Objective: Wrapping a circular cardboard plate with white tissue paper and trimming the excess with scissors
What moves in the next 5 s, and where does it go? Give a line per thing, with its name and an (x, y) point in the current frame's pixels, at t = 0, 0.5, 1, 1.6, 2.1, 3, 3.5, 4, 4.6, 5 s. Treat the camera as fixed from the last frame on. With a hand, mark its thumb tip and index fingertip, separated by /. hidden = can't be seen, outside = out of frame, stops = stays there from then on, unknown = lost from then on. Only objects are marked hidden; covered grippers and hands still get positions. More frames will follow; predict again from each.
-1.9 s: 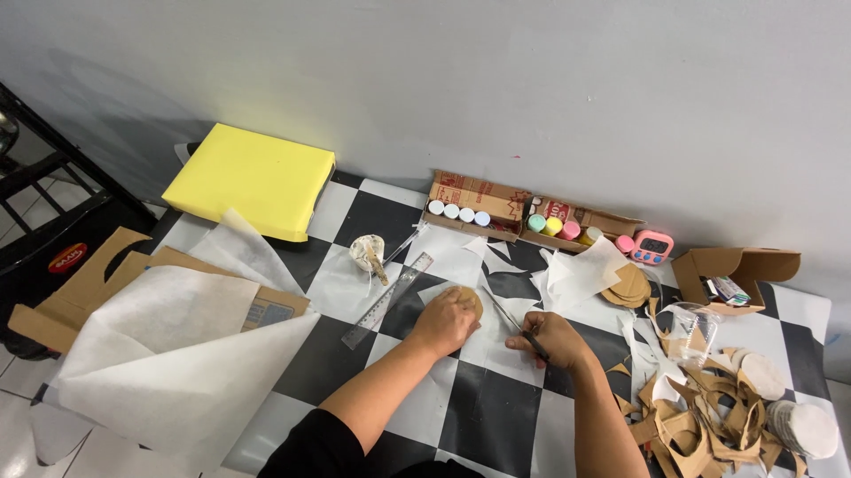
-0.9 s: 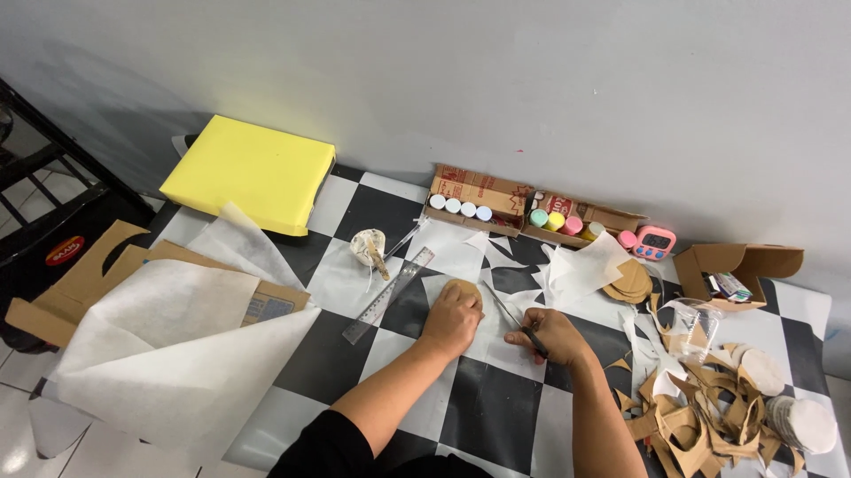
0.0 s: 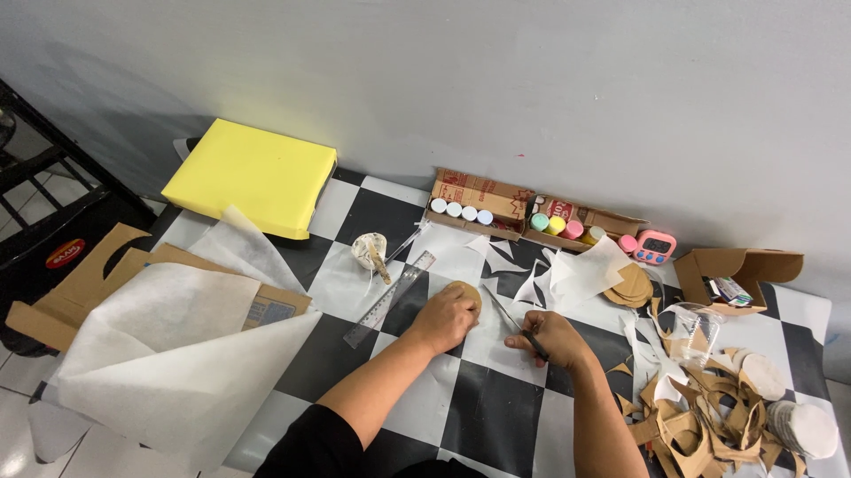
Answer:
black-handled scissors: (516, 327) (516, 327) (515, 326) (513, 324) (514, 327) (515, 328) (522, 324) (516, 332) (528, 336) (557, 339)
left hand: (480, 318)/(477, 316) (484, 315)/(482, 304) (481, 318)/(478, 310) (480, 319)/(479, 312) (478, 316)/(473, 314) (472, 315)/(464, 317) (474, 313)/(475, 306) (474, 312)/(475, 306) (470, 314)/(474, 311) (460, 313)/(466, 317)
right hand: (504, 345)/(522, 342) (503, 346)/(522, 344) (502, 344)/(521, 342) (499, 339)/(518, 338) (500, 345)/(520, 343) (502, 347)/(520, 342) (508, 335)/(525, 338) (504, 354)/(527, 340) (517, 358)/(538, 343) (533, 343)/(548, 342)

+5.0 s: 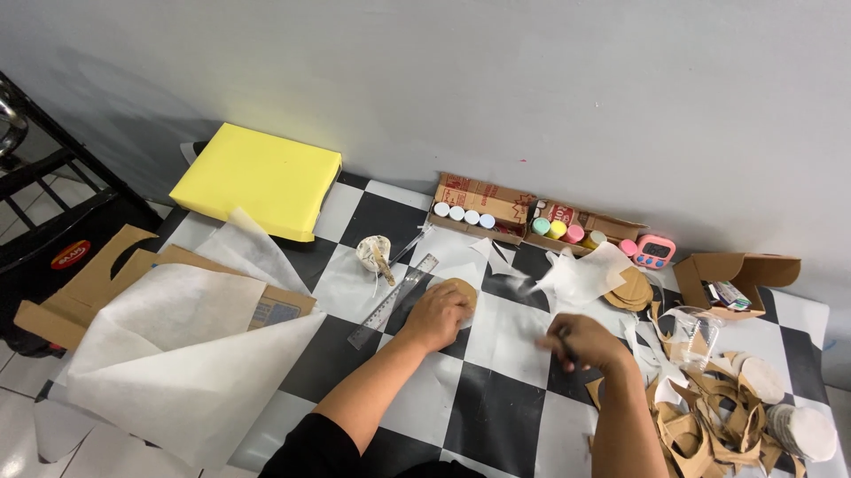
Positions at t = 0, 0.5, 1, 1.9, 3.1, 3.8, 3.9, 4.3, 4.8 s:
black-handled scissors: (558, 340) (558, 306) (590, 288) (556, 337) (512, 340) (573, 307) (567, 313) (524, 332) (518, 327)
left hand: (463, 315)/(469, 319) (467, 317)/(467, 318) (467, 318)/(469, 316) (469, 315)/(469, 315) (486, 309)/(480, 301) (483, 316)/(471, 312) (478, 315)/(472, 310) (471, 314)/(471, 311) (464, 313)/(468, 308)
right hand: (535, 344)/(549, 343) (545, 318)/(552, 311) (579, 319)/(606, 286) (550, 348)/(549, 337) (510, 369)/(511, 344) (565, 326)/(577, 321) (563, 329)/(571, 327) (519, 343)/(522, 341) (517, 338)/(516, 336)

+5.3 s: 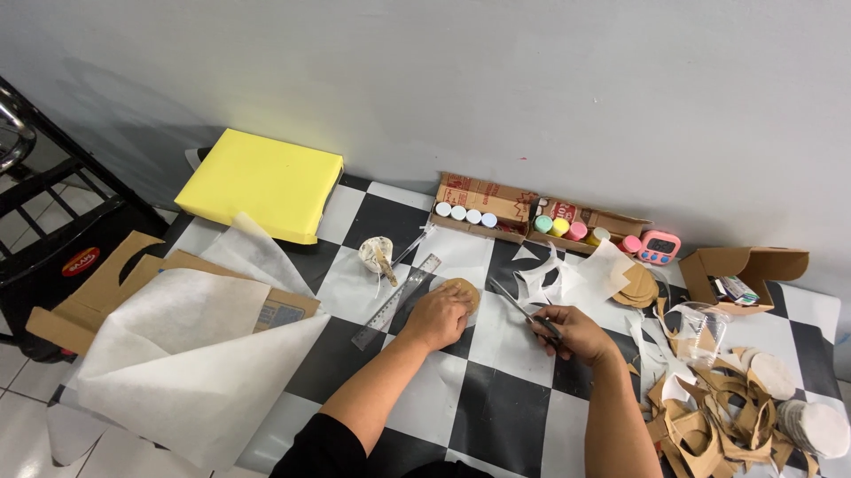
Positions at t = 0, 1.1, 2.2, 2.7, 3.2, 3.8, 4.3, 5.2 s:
black-handled scissors: (529, 316) (524, 308) (516, 319) (516, 319) (514, 317) (510, 313) stops
right hand: (528, 325)/(529, 328) (526, 313)/(527, 317) (518, 335)/(515, 325) (517, 334)/(514, 324) (515, 334)/(515, 325) (511, 329)/(512, 321) stops

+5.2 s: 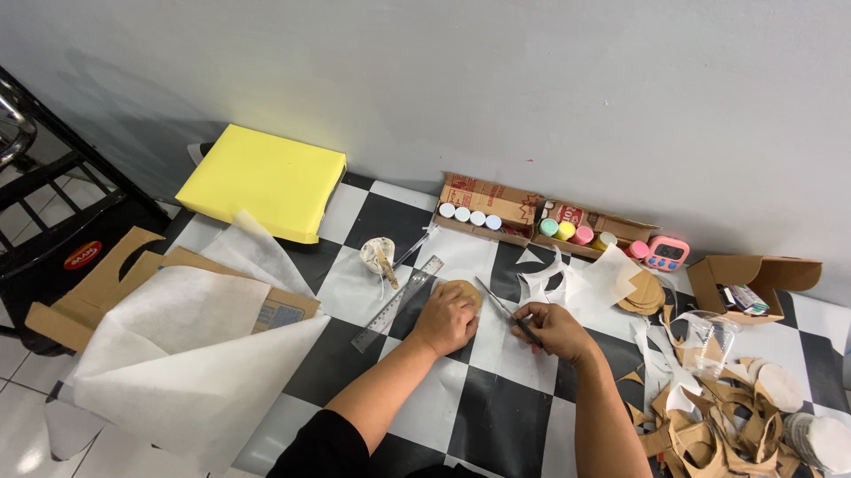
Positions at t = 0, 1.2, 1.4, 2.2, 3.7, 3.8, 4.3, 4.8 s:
right hand: (510, 334)/(513, 326) (513, 336)/(515, 328) (510, 334)/(512, 326) (507, 333)/(511, 324) (510, 329)/(512, 318) (508, 329)/(512, 319) (507, 325)/(511, 315) (515, 319)/(516, 307)

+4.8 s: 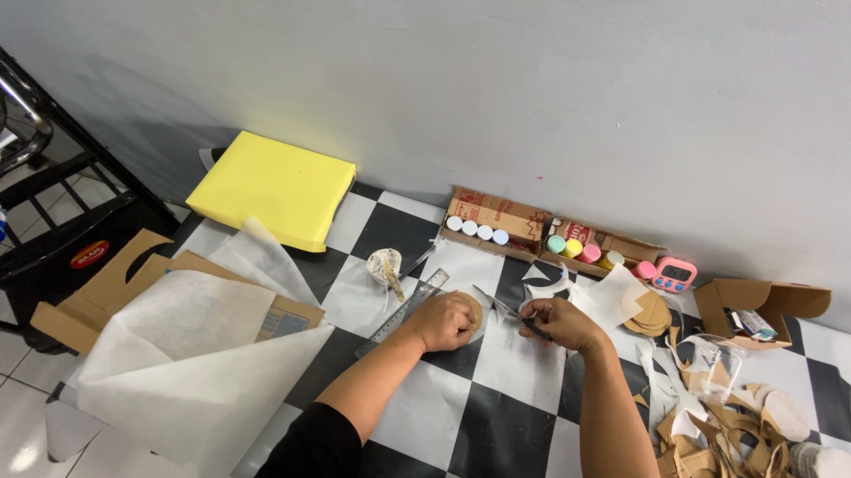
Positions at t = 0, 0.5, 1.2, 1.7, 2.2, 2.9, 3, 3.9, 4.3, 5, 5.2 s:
black-handled scissors: (516, 316) (518, 308) (536, 381) (520, 383) (521, 380) (518, 382) (518, 382) (510, 385) (506, 386) (508, 387) (528, 385)
left hand: (472, 332)/(472, 332) (473, 333)/(475, 331) (457, 313)/(483, 315) (462, 314)/(467, 320) (464, 317)/(468, 321) stops
right hand: (520, 335)/(521, 324) (522, 328)/(524, 317) (539, 388)/(531, 398) (522, 390)/(514, 396) (520, 386)/(514, 395) (516, 395)/(515, 395) (516, 394)/(516, 394) (506, 397)/(507, 402) (500, 398)/(503, 402) (503, 400)/(506, 403) (523, 396)/(528, 404)

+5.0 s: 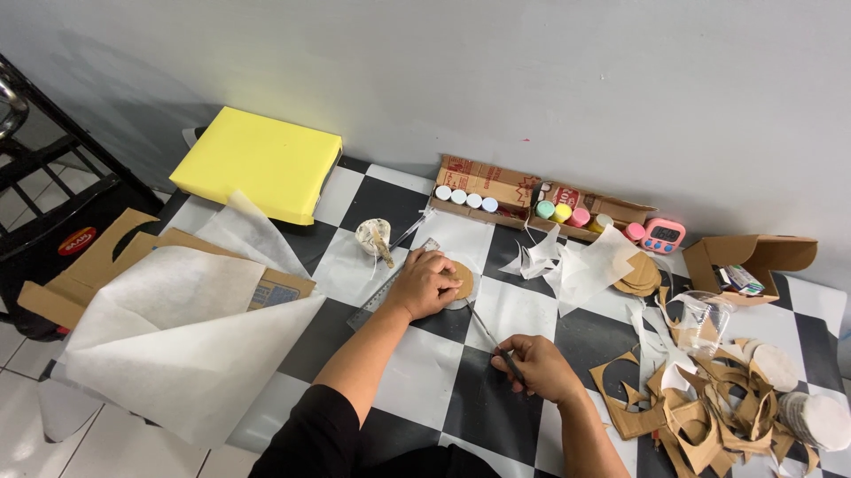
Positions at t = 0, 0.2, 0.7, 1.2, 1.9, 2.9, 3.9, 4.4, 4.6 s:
black-handled scissors: (497, 347) (516, 344) (515, 335) (510, 332) (514, 326) stops
right hand: (492, 360)/(495, 363) (512, 354)/(517, 362) (511, 342)/(513, 352) (510, 343)/(510, 347) (514, 347)/(514, 340) (523, 341)/(525, 345) (517, 339)/(519, 341) stops

